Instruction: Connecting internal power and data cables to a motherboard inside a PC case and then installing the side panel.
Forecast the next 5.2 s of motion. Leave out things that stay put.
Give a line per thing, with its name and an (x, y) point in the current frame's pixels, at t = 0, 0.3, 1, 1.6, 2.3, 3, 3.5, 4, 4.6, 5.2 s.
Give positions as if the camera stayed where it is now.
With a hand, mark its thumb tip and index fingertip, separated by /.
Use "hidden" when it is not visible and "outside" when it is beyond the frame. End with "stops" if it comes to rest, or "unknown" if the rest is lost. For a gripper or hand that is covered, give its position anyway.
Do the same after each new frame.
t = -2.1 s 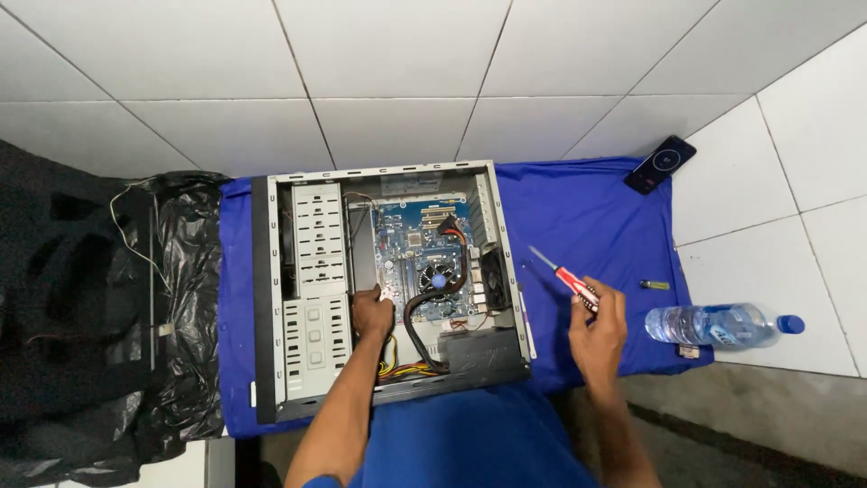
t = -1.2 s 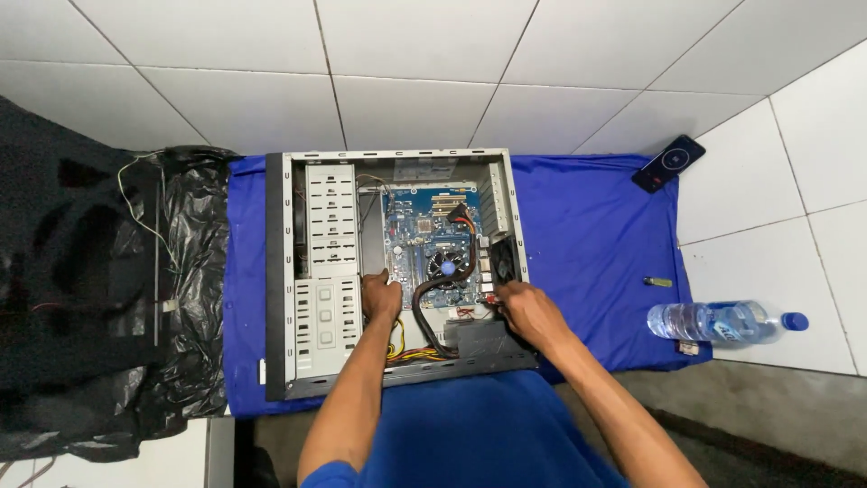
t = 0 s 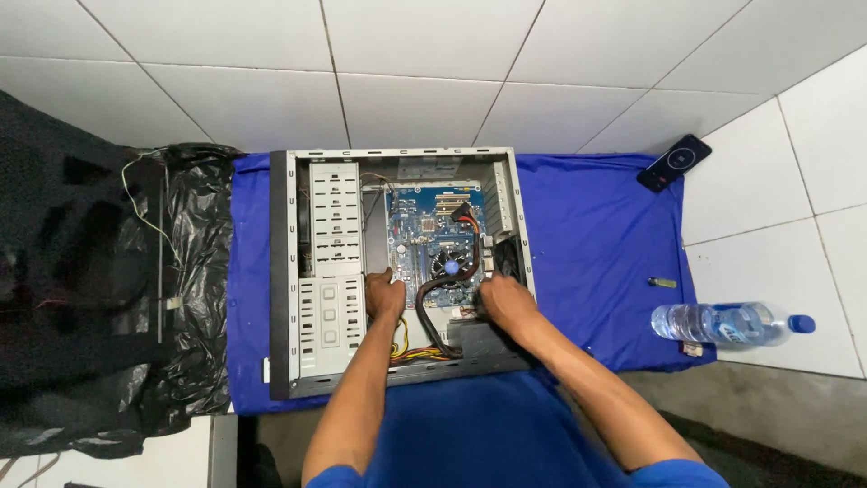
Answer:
right hand: (494, 297)/(494, 299) (500, 306)/(503, 294) (501, 306)/(499, 297) (500, 307)/(499, 298) (501, 307)/(499, 296) (469, 297)/(472, 294) (471, 299)/(473, 299) (477, 286)/(482, 289) (485, 288)/(486, 287) (493, 297)/(492, 298)

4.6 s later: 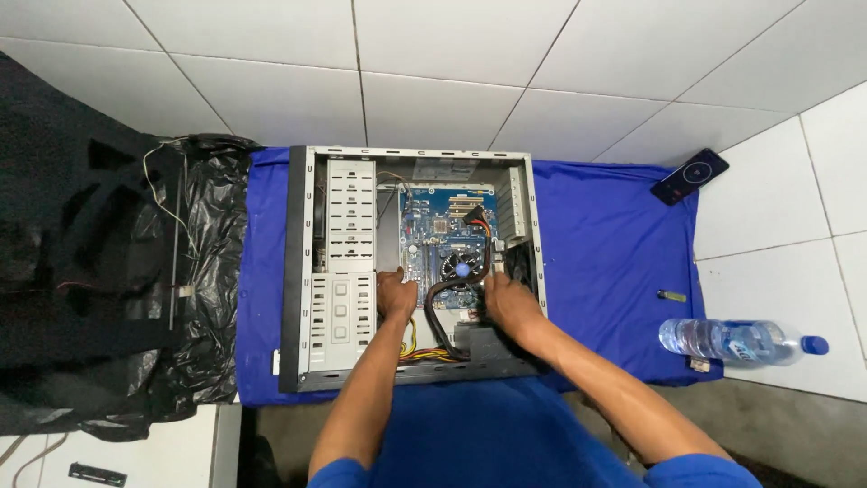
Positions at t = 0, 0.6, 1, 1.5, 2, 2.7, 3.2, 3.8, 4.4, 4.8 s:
red and white screwdriver: hidden hidden hidden hidden hidden hidden (577, 265) (570, 316) stops
black sleeved power cable bundle: (450, 283) (450, 283) (450, 283) (450, 283) (450, 283) (450, 283) (450, 283) (450, 283) (471, 275) (483, 288)
left hand: (408, 287)/(403, 271) (409, 286)/(403, 272) (408, 287)/(402, 271) (406, 288)/(402, 271) (407, 287)/(401, 271) (407, 284)/(399, 272) (406, 284)/(395, 272) (409, 292)/(399, 271) (462, 272)/(457, 263) (474, 287)/(485, 281)
right hand: (497, 294)/(497, 293) (504, 304)/(502, 304) (496, 300)/(493, 300) (504, 296)/(505, 297) (502, 298)/(503, 299) (494, 308)/(491, 308) (586, 287)/(593, 275) (568, 334)/(580, 318) (568, 339)/(591, 322) (595, 308)/(623, 290)

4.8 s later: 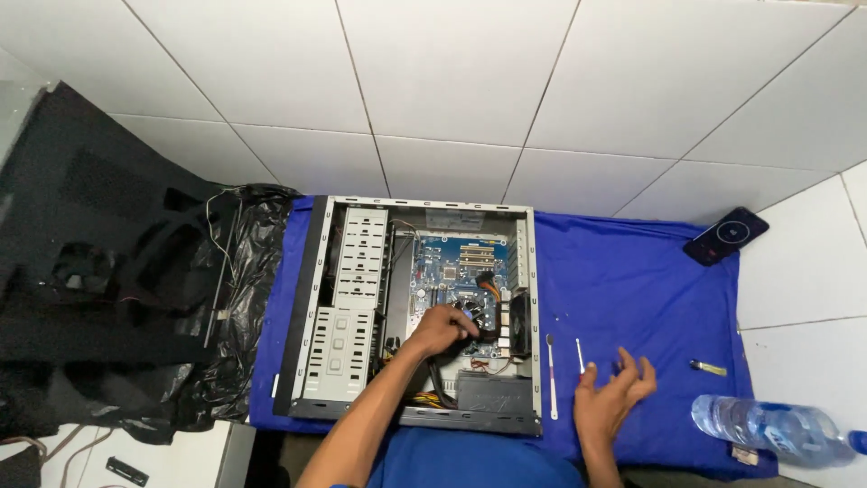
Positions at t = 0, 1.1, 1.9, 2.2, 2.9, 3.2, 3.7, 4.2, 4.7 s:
black sleeved power cable bundle: (480, 336) (432, 347) (419, 355) (417, 350) (404, 342) (413, 333) (403, 337) (414, 343) (410, 345)
left hand: (465, 334)/(476, 329) (338, 355)/(350, 347) (320, 325)/(332, 322) (348, 312)/(359, 291) (407, 298)/(409, 296) (412, 293)/(411, 280) (407, 298)/(416, 291) (423, 290)/(419, 294) (406, 296)/(405, 306)
right hand: (589, 368)/(619, 351) (425, 295)/(434, 309) (413, 302)/(418, 303) (410, 298)/(416, 302) (474, 351)/(466, 335) (519, 365)/(508, 346) (517, 355)/(508, 339) stops

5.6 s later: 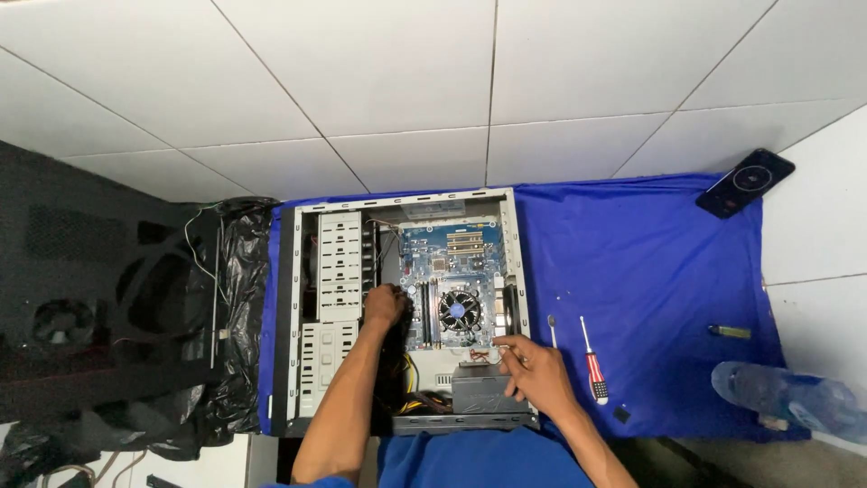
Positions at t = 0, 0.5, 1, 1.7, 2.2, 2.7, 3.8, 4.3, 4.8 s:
black sleeved power cable bundle: (396, 344) (399, 341) (402, 336) (400, 341) (373, 333) stops
left hand: (404, 299)/(400, 300) (405, 301)/(399, 297) (382, 311)/(405, 306) (391, 309)/(400, 292) (415, 354)/(423, 360) (419, 382)/(418, 374) (462, 392)/(449, 372) (91, 381)/(48, 378) outside
right hand: (505, 355)/(495, 342) (504, 355)/(495, 343) (502, 354)/(492, 343) (499, 353)/(495, 347) (555, 386)/(550, 375) (571, 409)/(570, 396) (573, 372)/(590, 355) unknown

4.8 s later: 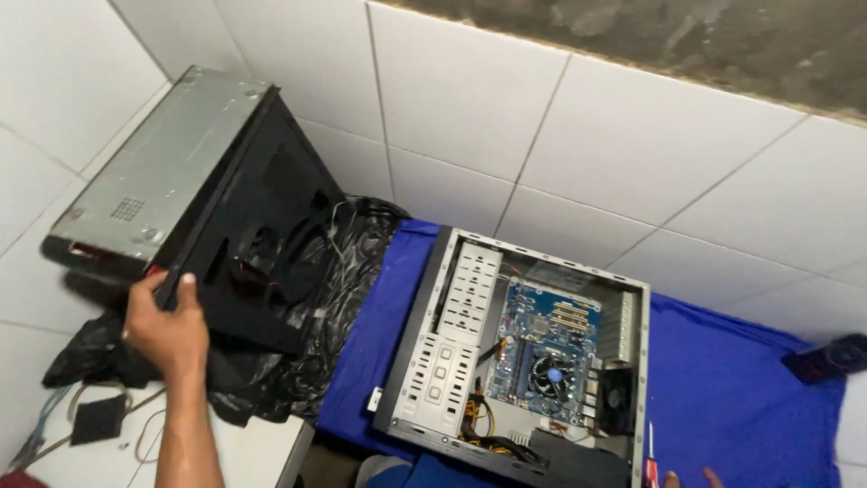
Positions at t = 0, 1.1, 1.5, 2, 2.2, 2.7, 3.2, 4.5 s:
black vented side panel: (255, 228) (447, 148) (595, 338) (563, 356) (547, 356) (535, 352) (566, 352) (529, 349)
left hand: (185, 279)/(166, 276) outside/(117, 311) (528, 465)/(562, 416) (423, 415)/(440, 364) (429, 394)/(430, 367) (429, 373)/(425, 377) (474, 376)/(455, 412) (405, 405)/(405, 388)
right hand: (658, 457)/(685, 449) (857, 317)/(710, 263) (785, 383)/(745, 343) (703, 435)/(704, 393) (673, 428)/(676, 389) (648, 414)/(652, 379) (795, 474)/(723, 417) (647, 356)/(648, 362)

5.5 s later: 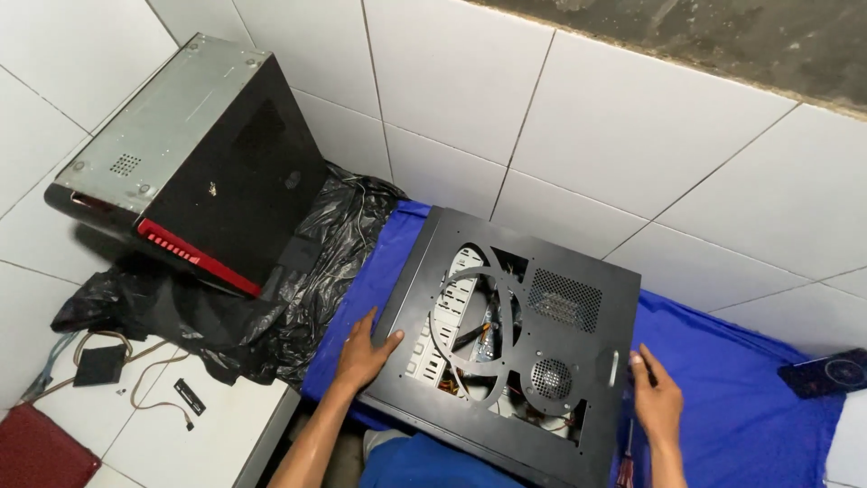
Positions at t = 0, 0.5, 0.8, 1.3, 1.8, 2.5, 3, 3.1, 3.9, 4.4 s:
black vented side panel: (509, 339) (513, 342) (512, 343) (514, 337) (501, 337) (509, 339) (507, 334) (484, 330) (559, 337) (580, 318)
open PC case with blue motherboard: (500, 344) (500, 344) (500, 344) (505, 340) (492, 338) (493, 342) (482, 333) (464, 330) (478, 335) (478, 335)
left hand: (399, 334)/(373, 310) (408, 341)/(385, 311) (406, 339)/(388, 313) (401, 333)/(388, 308) (395, 333)/(381, 307) (398, 333)/(378, 306) (397, 333)/(379, 306) (389, 331)/(368, 307) (628, 361)/(632, 322) (633, 308)/(642, 265)
right hand: (637, 357)/(641, 345) (610, 349)/(634, 336) (609, 367)/(629, 363) (642, 375)/(634, 360) (634, 360)/(609, 350) (625, 359)/(603, 351) (623, 357)/(603, 348) (628, 366)/(608, 358) (661, 403)/(662, 400) (628, 308)/(625, 300)

